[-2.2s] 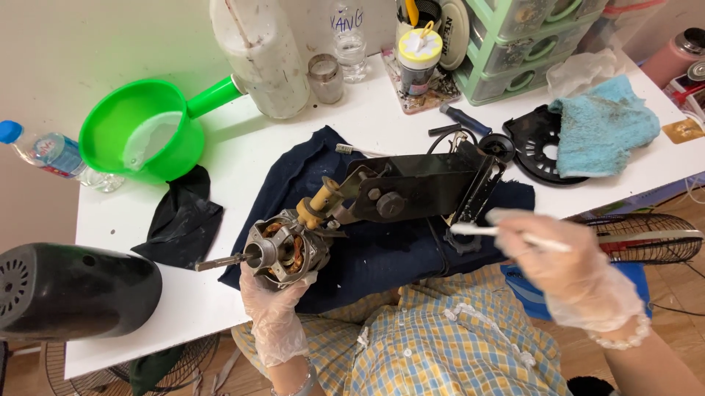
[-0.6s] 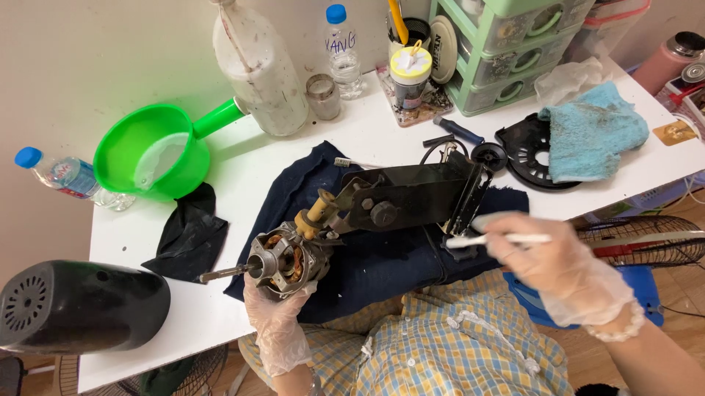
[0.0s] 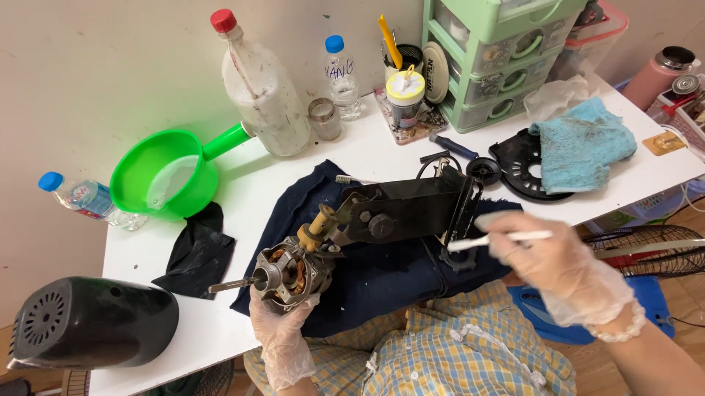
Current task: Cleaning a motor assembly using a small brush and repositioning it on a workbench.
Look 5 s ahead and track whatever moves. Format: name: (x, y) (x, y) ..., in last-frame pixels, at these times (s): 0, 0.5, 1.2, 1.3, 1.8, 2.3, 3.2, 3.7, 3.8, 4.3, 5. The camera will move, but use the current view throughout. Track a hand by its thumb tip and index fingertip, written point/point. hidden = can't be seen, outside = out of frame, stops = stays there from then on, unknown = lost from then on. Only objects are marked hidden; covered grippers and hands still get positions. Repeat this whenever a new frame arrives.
white toothbrush: (499, 239) (497, 230) (506, 240) (500, 241) (500, 240) (516, 231) (508, 237) (506, 225) (487, 243) (491, 245) (493, 243)
right hand: (490, 247)/(480, 233) (485, 244)/(469, 225) (493, 246)/(485, 229) (493, 243)/(486, 229) (493, 241)/(485, 227) (501, 238)/(493, 222) (500, 237)/(493, 229) (495, 230)/(487, 216) (486, 244)/(475, 227) (491, 246)/(478, 229) (492, 245)/(482, 229)

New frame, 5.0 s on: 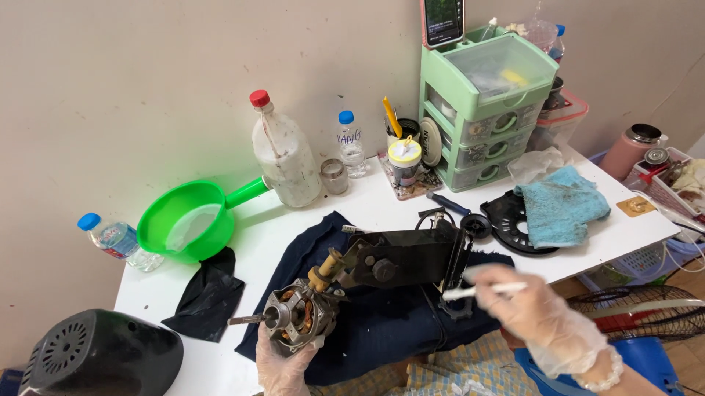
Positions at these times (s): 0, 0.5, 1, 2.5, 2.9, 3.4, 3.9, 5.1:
white toothbrush: (485, 290) (485, 289) (490, 281) (492, 286) stops

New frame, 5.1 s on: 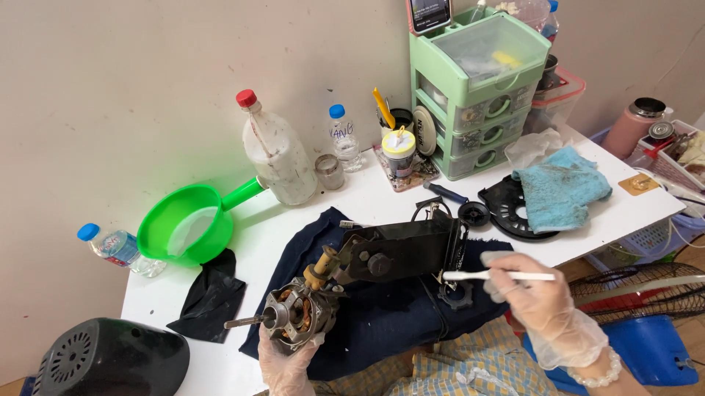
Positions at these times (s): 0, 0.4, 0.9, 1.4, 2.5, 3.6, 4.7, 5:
white toothbrush: (498, 275) (495, 281) (497, 279) (480, 288) (494, 283) (480, 291) stops
left hand: (316, 340)/(276, 301) (298, 329)/(283, 296) (314, 341)/(276, 301) (314, 340)/(275, 300) (318, 338)/(278, 298) stops
right hand: (491, 281)/(487, 269) (488, 285)/(484, 273) (489, 282)/(486, 267) (478, 289)/(473, 272) (487, 286)/(484, 272) (478, 293)/(474, 282) (486, 292)/(482, 278) (484, 291)/(480, 281)

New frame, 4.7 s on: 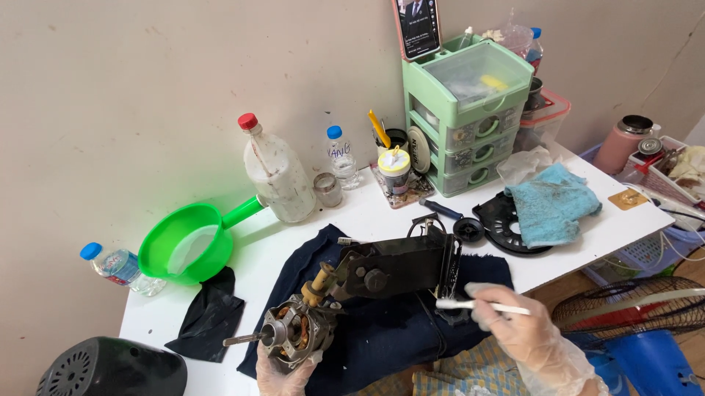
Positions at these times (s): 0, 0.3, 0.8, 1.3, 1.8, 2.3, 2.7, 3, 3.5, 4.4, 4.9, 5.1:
white toothbrush: (483, 306) (481, 308) (485, 308) (471, 304) (473, 285) (463, 283) (461, 274) (461, 277) (496, 257) (502, 330) (519, 225) (502, 219)
black star-shaped knob: (454, 314) (454, 314) (454, 314) (454, 314) (454, 314) (454, 314) (454, 314) (454, 314) (454, 314) (472, 314) hidden hidden
right hand: (482, 306)/(479, 293) (481, 306)/(477, 296) (483, 302)/(483, 296) (469, 304)/(463, 291) (469, 288)/(465, 276) (466, 289)/(455, 272) (458, 284)/(446, 273) (457, 282)/(455, 274) (485, 268)/(479, 254) (495, 337)/(476, 316) (472, 247)/(455, 233) (473, 233)/(450, 228)

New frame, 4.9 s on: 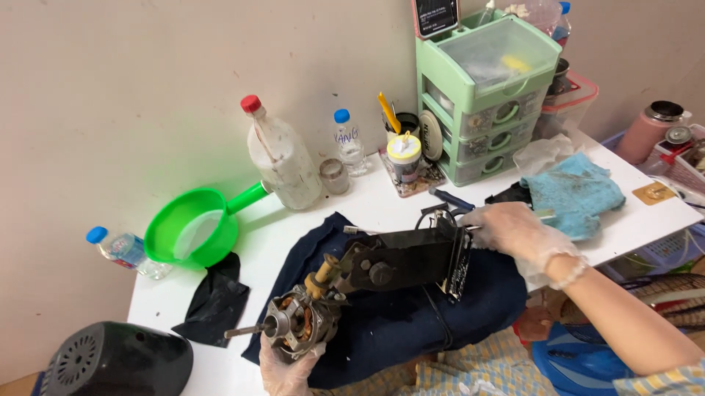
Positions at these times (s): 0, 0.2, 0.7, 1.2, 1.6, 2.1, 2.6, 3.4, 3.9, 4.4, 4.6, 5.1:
white toothbrush: (531, 216) (514, 209) (591, 249) (474, 270) (469, 271) (474, 259) (473, 260) (471, 261) (473, 261) (468, 267) (477, 262) (472, 267)
left hand: (321, 346)/(280, 306) (316, 344)/(277, 306) (317, 343)/(272, 303) (302, 341)/(280, 300) (318, 345)/(276, 300) (314, 347)/(277, 307) (307, 349)/(276, 308) (264, 321)/(291, 299) (267, 315)/(290, 297) (312, 346)/(275, 306) stops
right hand: (480, 237)/(463, 223) (482, 223)/(457, 217) (579, 244)/(582, 223) (470, 277)/(468, 270) (461, 276)/(484, 285) (466, 264)/(463, 254) (469, 265)/(461, 253) (469, 262)/(464, 250) (471, 263)/(468, 254) (467, 267)/(464, 257) (471, 268)/(463, 257) (473, 268)/(465, 256)

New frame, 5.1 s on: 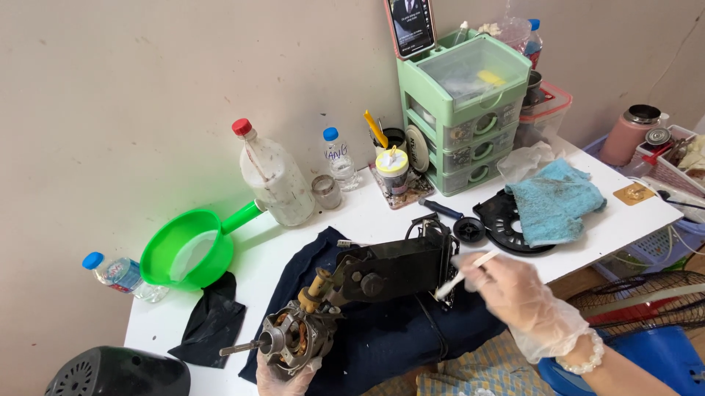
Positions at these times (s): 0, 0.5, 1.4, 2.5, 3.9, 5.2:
white toothbrush: (466, 273) (470, 276) (476, 280) (467, 291) (474, 291) (466, 286)
left hand: (316, 361)/(273, 321) (315, 362)/(279, 318) (317, 361)/(275, 318) (314, 362)/(275, 321) (316, 361)/(275, 319) (276, 349)/(281, 317)
right hand: (466, 274)/(458, 262) (468, 277)/(465, 266) (475, 284)/(467, 271) (470, 289)/(460, 277) (472, 293)/(467, 286) (464, 281)/(465, 279)

